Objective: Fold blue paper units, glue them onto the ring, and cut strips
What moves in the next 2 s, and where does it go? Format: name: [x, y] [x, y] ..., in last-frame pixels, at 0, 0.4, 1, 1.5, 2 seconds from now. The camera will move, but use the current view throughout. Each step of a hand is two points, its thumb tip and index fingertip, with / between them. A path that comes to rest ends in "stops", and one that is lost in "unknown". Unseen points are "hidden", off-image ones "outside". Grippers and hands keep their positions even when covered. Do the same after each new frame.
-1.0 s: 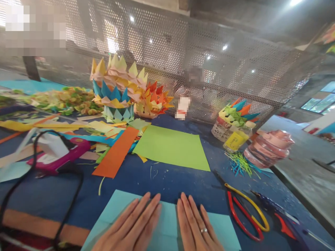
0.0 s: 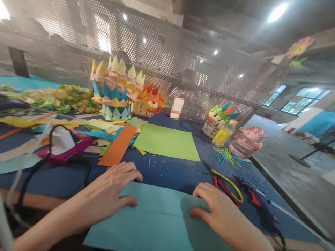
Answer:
light blue paper sheet: [160, 220] [171, 177] [164, 191] [164, 186] [166, 185]
left hand: [134, 194]/[138, 185] [119, 188]/[132, 190] [126, 206]/[132, 205] [132, 181]/[127, 179] [136, 184]/[149, 169]
right hand: [193, 209]/[197, 206] [224, 200]/[213, 203] [204, 212]/[200, 208] [195, 182]/[198, 187] [195, 183]/[196, 185]

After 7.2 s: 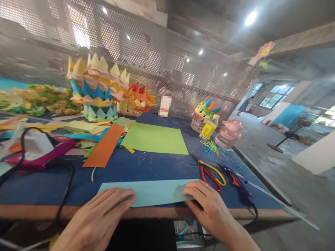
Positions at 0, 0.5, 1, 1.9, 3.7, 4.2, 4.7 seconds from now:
light blue paper sheet: [154, 192] [152, 191] [152, 191] [140, 193] [145, 193] [144, 194] [142, 195]
left hand: [122, 207]/[137, 200] [141, 199]/[136, 199] [150, 202]/[148, 200] [157, 205]/[169, 194] unknown
right hand: [188, 198]/[184, 199] [183, 192]/[188, 197] [180, 191]/[188, 193] [182, 190]/[190, 193] [196, 188]/[199, 195] [195, 188]/[199, 195] [197, 188]/[198, 187]

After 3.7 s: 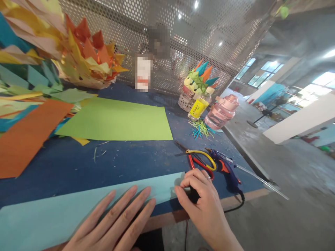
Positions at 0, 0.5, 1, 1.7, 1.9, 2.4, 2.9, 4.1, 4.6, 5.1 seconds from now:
light blue paper sheet: [99, 207] [100, 207] [97, 208] [118, 197] [118, 199] [109, 204] [101, 206] [89, 205] [88, 204] [82, 204]
right hand: [180, 185]/[184, 195] [179, 185]/[184, 194] [181, 184]/[182, 184] [156, 220]/[141, 204] [155, 217]/[141, 202] [134, 211]/[132, 207] [104, 216]/[108, 218] [85, 210]/[94, 216] [86, 208]/[95, 214] [84, 209]/[98, 210]

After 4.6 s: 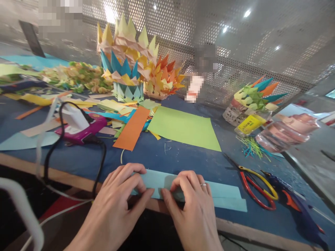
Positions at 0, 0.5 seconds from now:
left hand: [148, 188]/[140, 196] [136, 188]/[127, 196]

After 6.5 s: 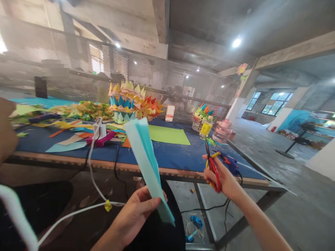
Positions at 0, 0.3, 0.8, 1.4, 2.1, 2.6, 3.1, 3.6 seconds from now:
light blue paper sheet: [149, 167] [114, 185] [191, 205] [183, 204] [166, 192] [168, 217] [164, 176] [167, 177]
red and yellow handled scissors: [212, 167] [221, 210] [218, 208] [204, 213] [196, 202] [189, 215] [203, 199] [184, 213]
left hand: [162, 199]/[163, 194] [181, 175]/[184, 174] [196, 173]/[204, 173] [176, 179]/[180, 171] [155, 181]/[160, 163] [153, 206]/[171, 218] [163, 196]/[163, 181] [168, 190]/[168, 181]
right hand: [203, 167]/[203, 159] [214, 203]/[206, 198] [205, 200]/[204, 193] [188, 208]/[197, 201] [203, 207]/[191, 196] [197, 209]/[187, 209] [197, 196]/[198, 188] [173, 211]/[178, 205]

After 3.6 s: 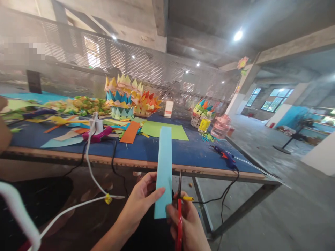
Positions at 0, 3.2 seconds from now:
left hand: [165, 184]/[165, 175] [167, 197]/[167, 186]

